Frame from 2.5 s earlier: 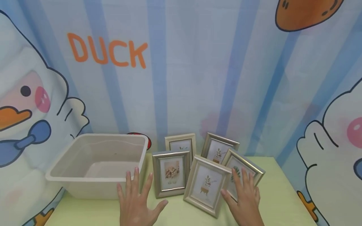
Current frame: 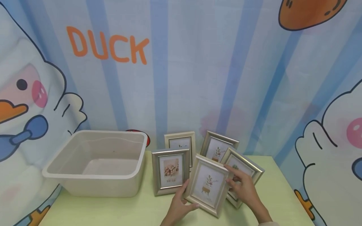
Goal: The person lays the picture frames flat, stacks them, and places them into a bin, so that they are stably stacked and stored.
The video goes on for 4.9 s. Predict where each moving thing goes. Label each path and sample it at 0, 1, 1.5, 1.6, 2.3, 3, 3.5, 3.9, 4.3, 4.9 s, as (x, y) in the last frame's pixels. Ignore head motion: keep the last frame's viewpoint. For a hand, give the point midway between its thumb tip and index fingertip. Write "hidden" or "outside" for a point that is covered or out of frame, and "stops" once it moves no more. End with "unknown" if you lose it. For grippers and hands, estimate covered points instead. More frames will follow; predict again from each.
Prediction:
cream picture frame with potted plant print: (208, 185) (215, 181) (212, 182) (211, 182) (205, 184) (207, 190) (207, 191) (208, 194) stops
left hand: (192, 186) (189, 187) (186, 185) (185, 185) (178, 178) (180, 180) (180, 182) (181, 185) (179, 185) (181, 181)
right hand: (222, 168) (235, 167) (234, 169) (234, 169) (230, 168) (226, 180) (223, 176) (223, 178) (223, 180) (223, 187)

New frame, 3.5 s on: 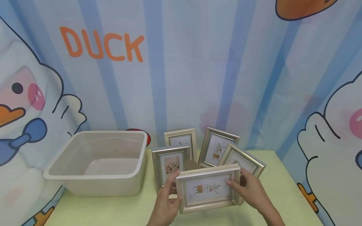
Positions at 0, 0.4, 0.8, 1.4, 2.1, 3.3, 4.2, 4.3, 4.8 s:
cream picture frame with potted plant print: (208, 188) (209, 191) (208, 191) (207, 193) (209, 198) (206, 196) (205, 192) (204, 192) (198, 191)
left hand: (181, 180) (181, 183) (180, 183) (182, 179) (181, 182) (179, 185) (174, 184) (173, 183) (170, 178)
right hand: (224, 172) (224, 175) (224, 177) (224, 184) (224, 189) (225, 189) (221, 186) (220, 186) (224, 178)

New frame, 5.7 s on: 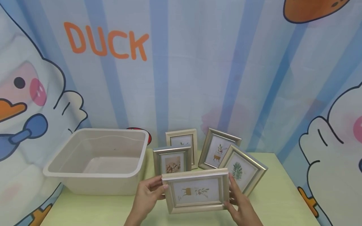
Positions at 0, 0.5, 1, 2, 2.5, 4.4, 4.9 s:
cream picture frame with potted plant print: (196, 191) (197, 193) (196, 193) (199, 196) (195, 209) (188, 218) (188, 219)
left hand: (169, 176) (169, 176) (167, 172) (171, 184) (168, 196) (164, 205) (164, 206)
right hand: (222, 182) (222, 182) (220, 184) (222, 187) (218, 197) unknown

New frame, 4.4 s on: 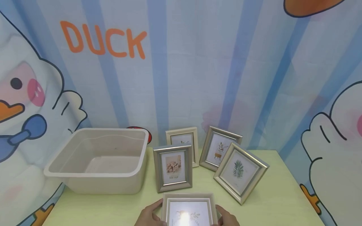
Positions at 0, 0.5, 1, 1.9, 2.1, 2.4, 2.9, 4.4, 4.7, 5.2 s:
silver picture frame with pink flower print: (173, 168) (173, 168) (173, 168) (173, 168) (173, 168) (173, 169) (175, 169) (177, 165) (177, 165) (181, 171)
left hand: (165, 204) (165, 205) (163, 200) (161, 175) (162, 174) (161, 174) (161, 173) (157, 175) stops

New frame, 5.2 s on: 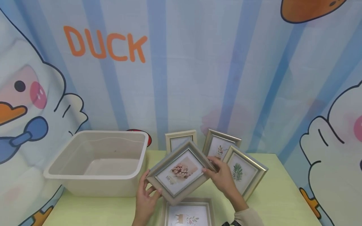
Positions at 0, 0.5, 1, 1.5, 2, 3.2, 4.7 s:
silver picture frame with pink flower print: (180, 173) (182, 177) (182, 179) (183, 182) (184, 182) (189, 194) (190, 190)
left hand: (157, 175) (158, 173) (160, 175) (160, 177) (161, 176) (160, 176) (165, 184)
right hand: (202, 160) (200, 162) (199, 164) (199, 166) (200, 170) (204, 184) (209, 182)

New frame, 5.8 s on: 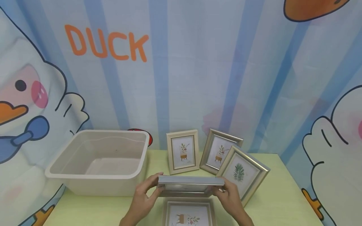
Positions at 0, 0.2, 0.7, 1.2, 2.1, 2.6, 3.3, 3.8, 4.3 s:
silver picture frame with pink flower print: (190, 186) (188, 188) (185, 190) (182, 187) (181, 188) (183, 189) (186, 200) (187, 209) (190, 212)
left hand: (165, 176) (163, 174) (160, 173) (156, 173) (155, 172) (159, 177) (160, 189) (161, 197) (164, 200)
right hand: (206, 178) (204, 178) (203, 176) (205, 170) (205, 181) (207, 182) (210, 193) (213, 203) (215, 208)

